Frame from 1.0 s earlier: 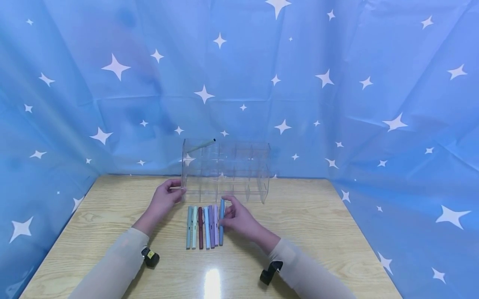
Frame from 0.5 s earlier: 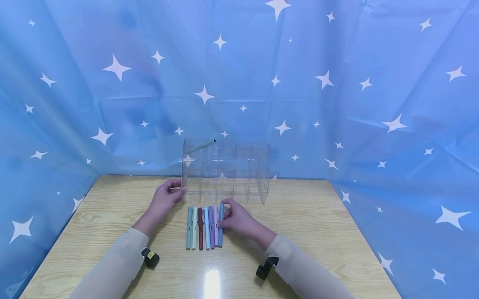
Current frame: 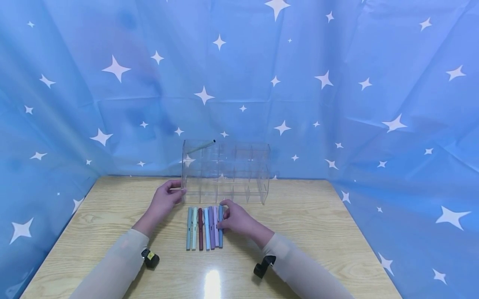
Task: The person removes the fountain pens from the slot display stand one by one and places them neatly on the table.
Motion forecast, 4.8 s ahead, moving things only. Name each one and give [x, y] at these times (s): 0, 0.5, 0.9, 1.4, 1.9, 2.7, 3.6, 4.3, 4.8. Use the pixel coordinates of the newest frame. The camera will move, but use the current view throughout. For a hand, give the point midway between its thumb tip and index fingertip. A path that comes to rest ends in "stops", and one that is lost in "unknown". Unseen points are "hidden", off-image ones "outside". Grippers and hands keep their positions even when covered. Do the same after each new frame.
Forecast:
grey-green fountain pen: [201, 147] [201, 147] [201, 147] [201, 147] [201, 147] [201, 147] [198, 146] [205, 142] [211, 139]
right hand: [224, 215] [224, 216] [226, 213] [223, 187] [223, 149] [207, 143] [202, 145] [207, 141] [214, 137]

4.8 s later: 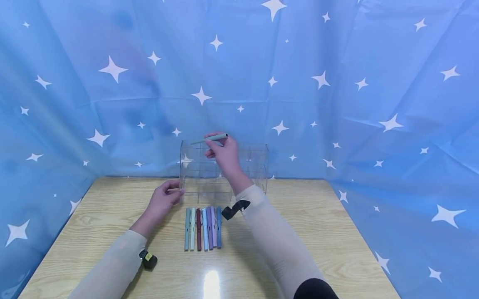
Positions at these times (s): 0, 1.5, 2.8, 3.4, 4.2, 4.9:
grey-green fountain pen: [209, 140] [219, 178] [228, 196] [228, 201] [226, 214] [225, 227]
right hand: [212, 138] [221, 178] [230, 193] [233, 187] [229, 203] [228, 214]

